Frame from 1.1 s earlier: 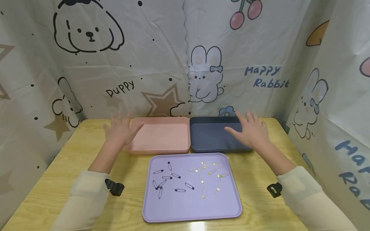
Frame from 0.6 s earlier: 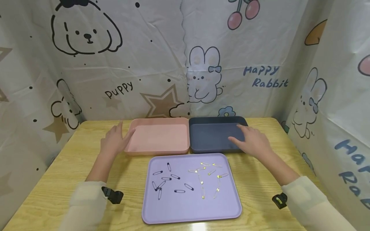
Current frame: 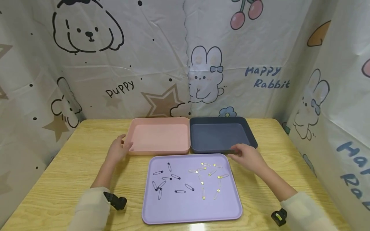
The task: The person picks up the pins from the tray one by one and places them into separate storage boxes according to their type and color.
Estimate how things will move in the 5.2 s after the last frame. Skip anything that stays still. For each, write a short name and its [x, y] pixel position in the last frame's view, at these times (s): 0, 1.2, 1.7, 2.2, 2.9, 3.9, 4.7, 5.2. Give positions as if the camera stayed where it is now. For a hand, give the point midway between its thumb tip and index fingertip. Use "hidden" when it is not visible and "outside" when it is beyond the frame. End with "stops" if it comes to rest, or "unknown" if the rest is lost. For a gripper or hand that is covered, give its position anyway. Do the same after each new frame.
gold safety pin: [217, 166] [217, 166] [216, 164] [215, 158] [209, 152] [195, 141] [183, 137] [174, 136]
right hand: [228, 152] [220, 165] [220, 164] [219, 160] [213, 153] [199, 143] [187, 139] [179, 137]

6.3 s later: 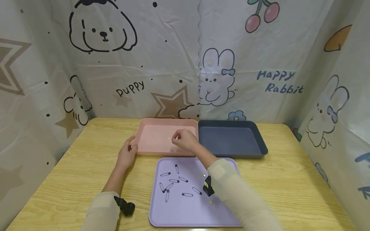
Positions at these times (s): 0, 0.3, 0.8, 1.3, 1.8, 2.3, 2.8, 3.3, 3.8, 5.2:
gold safety pin: [170, 139] [170, 140] [170, 143] [171, 144] [172, 148] stops
right hand: [173, 140] [174, 141] [174, 144] [174, 144] [174, 146] [179, 144] [190, 146] [205, 153] [217, 163] [233, 179]

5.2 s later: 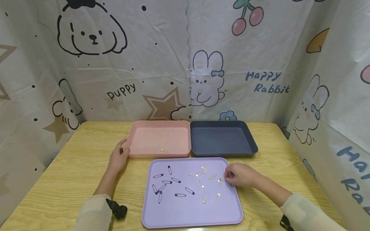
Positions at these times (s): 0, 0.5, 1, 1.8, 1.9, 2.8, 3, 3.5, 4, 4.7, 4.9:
gold safety pin: [223, 180] [222, 177] [219, 171] [210, 158] [209, 156] [200, 146] [197, 146] [189, 143] [183, 142] [174, 142] [172, 143]
right hand: [225, 177] [225, 174] [221, 170] [213, 160] [212, 158] [203, 148] [200, 147] [192, 144] [187, 142] [178, 143] [176, 143]

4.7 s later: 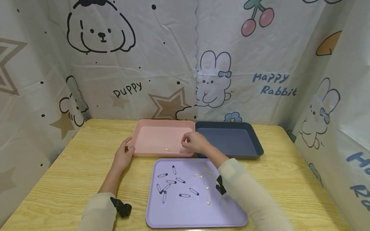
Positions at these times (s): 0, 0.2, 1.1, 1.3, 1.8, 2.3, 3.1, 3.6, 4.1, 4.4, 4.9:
gold safety pin: [179, 142] [177, 142] [171, 145] [171, 146] stops
right hand: [183, 143] [181, 143] [175, 146] [175, 146] [173, 147] [175, 144] [183, 143] [193, 146] [203, 154] [209, 159] [214, 167]

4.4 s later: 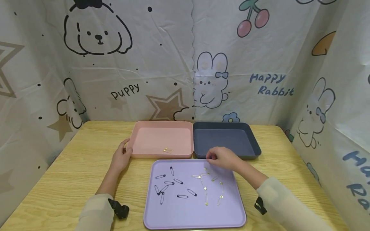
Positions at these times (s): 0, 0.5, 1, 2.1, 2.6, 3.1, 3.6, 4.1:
gold safety pin: [208, 169] [208, 169] [208, 169] [205, 161] [202, 155] [194, 150] [187, 145] [181, 144]
right hand: [206, 159] [211, 167] [211, 169] [209, 163] [206, 156] [198, 151] [192, 147] [184, 145]

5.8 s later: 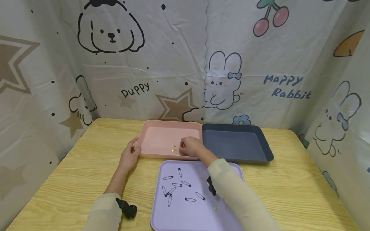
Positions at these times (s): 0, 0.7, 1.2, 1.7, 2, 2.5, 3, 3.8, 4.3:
gold safety pin: [225, 183] [225, 183] [225, 183] [225, 183] [225, 183] [225, 183] [225, 183] [225, 182] [222, 175]
right hand: [181, 147] [183, 146] [189, 145] [199, 149] [203, 153] [214, 162] [224, 174] [227, 179] [226, 174]

